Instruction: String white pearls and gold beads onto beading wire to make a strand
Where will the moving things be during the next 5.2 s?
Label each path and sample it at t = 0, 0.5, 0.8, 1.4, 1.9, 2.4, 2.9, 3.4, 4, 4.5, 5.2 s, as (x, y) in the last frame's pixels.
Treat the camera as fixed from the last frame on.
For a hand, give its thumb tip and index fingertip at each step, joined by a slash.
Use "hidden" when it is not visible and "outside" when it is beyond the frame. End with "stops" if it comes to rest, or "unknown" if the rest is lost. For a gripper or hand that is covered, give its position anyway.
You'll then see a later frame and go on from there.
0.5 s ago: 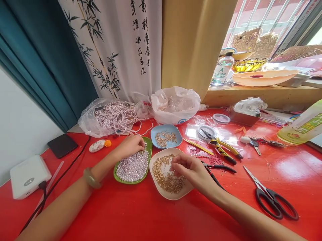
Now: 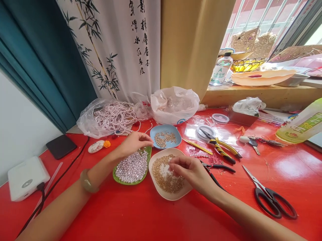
thin beading wire with strung beads: (170, 165) (171, 164) (171, 164) (173, 160) (174, 160) (173, 162) (173, 162) (172, 161) (170, 160) (170, 158) (176, 155)
white pearl bead: (152, 145) (170, 157) (170, 157) hidden hidden hidden hidden hidden hidden hidden hidden
left hand: (153, 145)/(153, 146) (170, 158)/(169, 156) (170, 160)/(171, 157) (166, 161)/(172, 161) (172, 159)/(173, 162) (172, 154)/(172, 153) (171, 156)/(171, 155) (171, 156)/(172, 156) (170, 156)/(169, 157) (153, 145)/(154, 145) (142, 152)/(145, 153)
right hand: (172, 165)/(170, 169) (173, 165)/(173, 172) (172, 166)/(173, 172) (176, 156)/(176, 162) (176, 156)/(176, 162) (176, 163)/(174, 167) (176, 164)/(175, 168) (172, 161)/(173, 167) (172, 161)/(169, 161) (173, 160)/(171, 162) (177, 153)/(175, 155)

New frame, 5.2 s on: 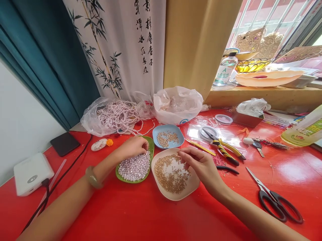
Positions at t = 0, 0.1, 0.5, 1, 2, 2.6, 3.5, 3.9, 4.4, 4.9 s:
thin beading wire with strung beads: (179, 155) (180, 153) (182, 150) (177, 157) (175, 164) (174, 164) (174, 164) (173, 164) (173, 164) (172, 169)
left hand: (145, 151)/(147, 152) (145, 151)/(147, 153) (147, 148)/(148, 148) (169, 186)/(170, 185) (172, 155)/(171, 153) (173, 158)/(172, 155) (148, 148)/(150, 147) (145, 152)/(149, 151) (148, 150)/(150, 150) (168, 156)/(168, 154)
right hand: (181, 153)/(178, 155) (181, 152)/(179, 155) (184, 148)/(180, 153) (178, 156)/(177, 160) (176, 165)/(176, 170) (176, 166)/(177, 173) (174, 162)/(174, 167) (174, 163)/(174, 168) (174, 163)/(173, 168) (172, 168)/(174, 174)

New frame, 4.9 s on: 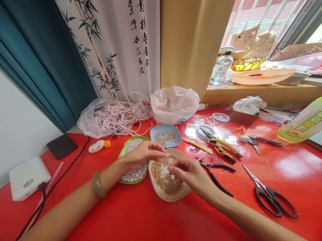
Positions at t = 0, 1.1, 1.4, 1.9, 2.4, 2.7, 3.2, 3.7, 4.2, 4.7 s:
white pearl bead: (166, 155) (168, 157) (168, 157) (169, 157) (169, 158) (169, 157) (169, 157) (168, 157) (168, 159) (169, 161)
left hand: (165, 156)/(165, 154) (168, 157)/(168, 156) (168, 157)/(167, 156) (168, 159)/(168, 158) (168, 160)/(168, 158) (169, 159)/(168, 158) (168, 157)/(167, 155) (168, 159)/(167, 156) (168, 161)/(167, 156) (169, 162)/(168, 158)

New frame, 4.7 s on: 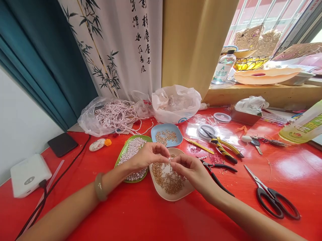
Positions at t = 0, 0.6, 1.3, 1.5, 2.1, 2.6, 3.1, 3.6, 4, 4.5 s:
thin beading wire with strung beads: (171, 163) (175, 156) (189, 137) (188, 138) (172, 161) (173, 161) (173, 161) (172, 159) (171, 160) (170, 163)
small gold bead: hidden hidden hidden (175, 171) (170, 153) (170, 153) (171, 154) hidden hidden hidden
left hand: (170, 162)/(169, 157) (171, 158)/(173, 157) (171, 184)/(173, 187) (174, 170)/(175, 171) (169, 154)/(168, 152) (170, 154)/(169, 152) (171, 156)/(171, 152) (145, 142)/(147, 142) (145, 146)/(148, 147) (166, 153)/(166, 150)
right hand: (171, 163)/(173, 169) (179, 156)/(177, 160) (198, 132)/(195, 134) (195, 136)/(191, 138) (174, 162)/(174, 168) (174, 162)/(174, 168) (174, 161)/(174, 167) (172, 159)/(171, 162) (172, 160)/(170, 163) (171, 162)/(171, 170)

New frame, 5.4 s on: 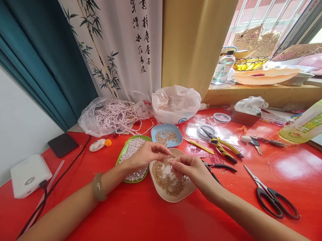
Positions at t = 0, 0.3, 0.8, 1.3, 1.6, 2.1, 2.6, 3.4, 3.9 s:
thin beading wire with strung beads: (173, 161) (171, 160) (173, 154) (176, 142) (177, 144) (183, 150) (173, 152) (196, 140) (194, 141)
left hand: (169, 158)/(171, 155) (170, 158)/(170, 157) (169, 152)/(166, 153) (161, 139)/(161, 142) (155, 135)/(154, 138) (157, 137)/(156, 138) (171, 150)/(171, 150) (176, 190)/(179, 195) (177, 194)/(178, 197)
right hand: (170, 161)/(175, 173) (170, 160)/(172, 169) (179, 156)/(176, 159) (187, 148)/(186, 151) (196, 146)/(196, 155) (209, 143)/(211, 150) (179, 158)/(172, 156) (198, 135)/(196, 139) (195, 138)/(192, 136)

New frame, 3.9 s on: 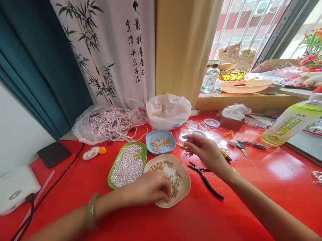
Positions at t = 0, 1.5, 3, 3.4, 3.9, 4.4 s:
thin beading wire with strung beads: (184, 146) (167, 169) (167, 167) stops
left hand: (170, 199)/(171, 202) (164, 163)/(163, 161) (165, 168)/(167, 169) (164, 162)/(165, 160) stops
right hand: (185, 143)/(182, 141) (171, 176)/(170, 181) (170, 168)/(170, 175) (172, 176)/(171, 180) stops

